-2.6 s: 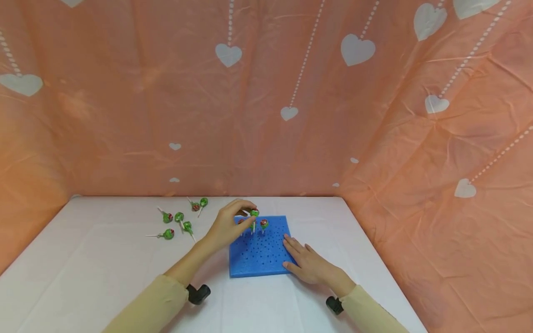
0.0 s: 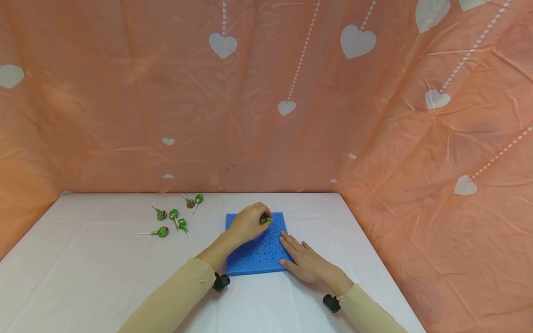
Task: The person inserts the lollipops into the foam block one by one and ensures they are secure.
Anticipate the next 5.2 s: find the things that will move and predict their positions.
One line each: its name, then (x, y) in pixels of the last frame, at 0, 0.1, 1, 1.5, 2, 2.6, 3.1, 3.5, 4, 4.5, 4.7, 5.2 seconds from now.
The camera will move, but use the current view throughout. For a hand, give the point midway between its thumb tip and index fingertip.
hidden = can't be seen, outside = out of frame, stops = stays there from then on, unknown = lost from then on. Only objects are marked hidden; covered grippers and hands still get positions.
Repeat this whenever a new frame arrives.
green and red wrapped lollipop: (162, 232) (162, 232) (162, 232) (162, 232) (162, 232) (162, 232) (160, 231) (161, 230) (167, 226) (178, 220) (185, 220) (210, 228)
left hand: (267, 221) (267, 221) (264, 215) (232, 206) (192, 210) (163, 229) (162, 234) (163, 233) (169, 228) (176, 220) (182, 220) (207, 228)

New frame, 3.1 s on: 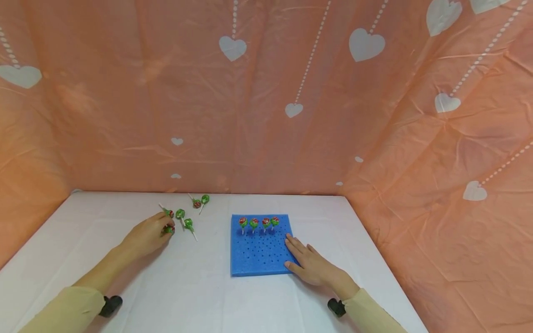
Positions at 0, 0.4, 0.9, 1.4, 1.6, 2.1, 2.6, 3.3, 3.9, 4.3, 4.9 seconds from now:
green and red wrapped lollipop: (167, 230) (168, 229) (175, 225) (186, 219) (192, 219) (216, 228) (236, 231) (248, 230) (249, 231) stops
left hand: (169, 232) (171, 232) (176, 227) (183, 220) (189, 220) (214, 228) (231, 231) (243, 230) (244, 232) stops

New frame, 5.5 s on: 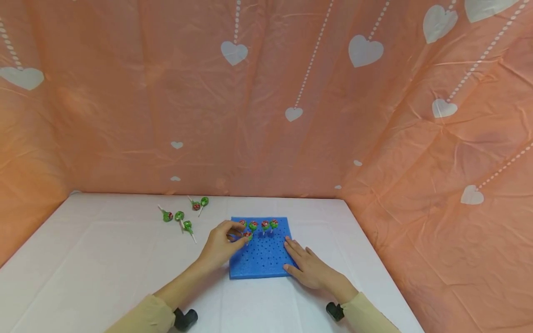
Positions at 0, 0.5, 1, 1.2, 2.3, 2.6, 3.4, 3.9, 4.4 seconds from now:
green and red wrapped lollipop: (167, 216) (167, 216) (167, 216) (167, 216) (167, 217) (167, 217) (168, 215) (175, 213) (190, 215)
left hand: (243, 234) (218, 220) (183, 215) (175, 215) (165, 219) (165, 219) (168, 217) (173, 213) (188, 215)

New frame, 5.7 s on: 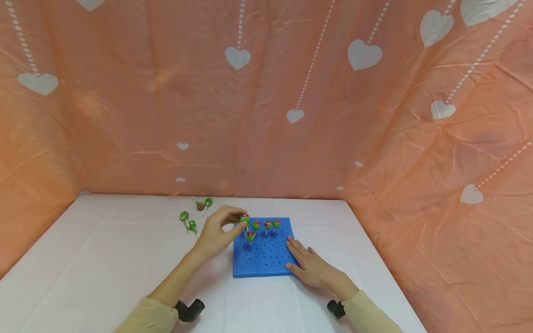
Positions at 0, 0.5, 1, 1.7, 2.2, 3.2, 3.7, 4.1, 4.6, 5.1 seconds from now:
green and red wrapped lollipop: (245, 220) (257, 225) (259, 230) (258, 233) stops
left hand: (243, 219) (257, 224) (259, 231) (257, 234) (257, 233) (257, 236) (256, 236) (253, 230) (225, 216) (199, 208)

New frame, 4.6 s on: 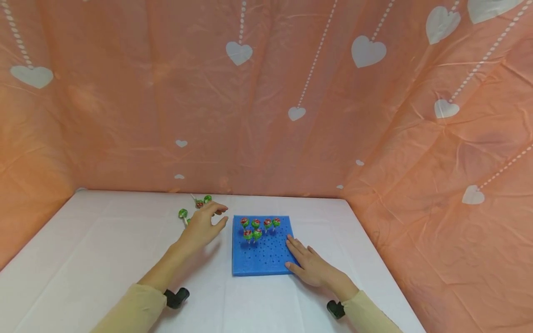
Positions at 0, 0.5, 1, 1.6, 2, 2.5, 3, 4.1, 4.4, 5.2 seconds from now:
green and red wrapped lollipop: (182, 215) hidden hidden (183, 213) (183, 214) (183, 213) (183, 208) (202, 200) (212, 202) (249, 210)
left hand: (224, 215) (198, 206) (185, 205) (181, 210) (182, 211) (182, 210) (182, 205) (203, 201) (212, 202) (247, 210)

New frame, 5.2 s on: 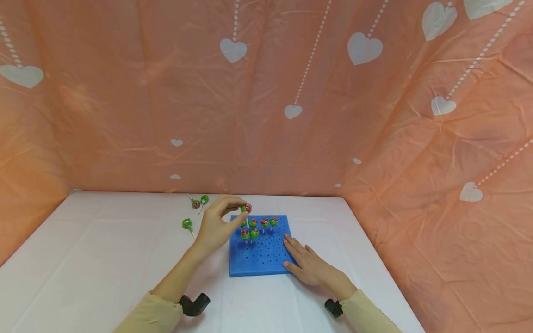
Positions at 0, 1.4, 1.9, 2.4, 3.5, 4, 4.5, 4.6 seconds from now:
green and red wrapped lollipop: (246, 210) (265, 230) stops
left hand: (244, 210) (263, 230) (263, 231) (264, 234) (262, 230) (232, 213) (197, 204) (192, 205)

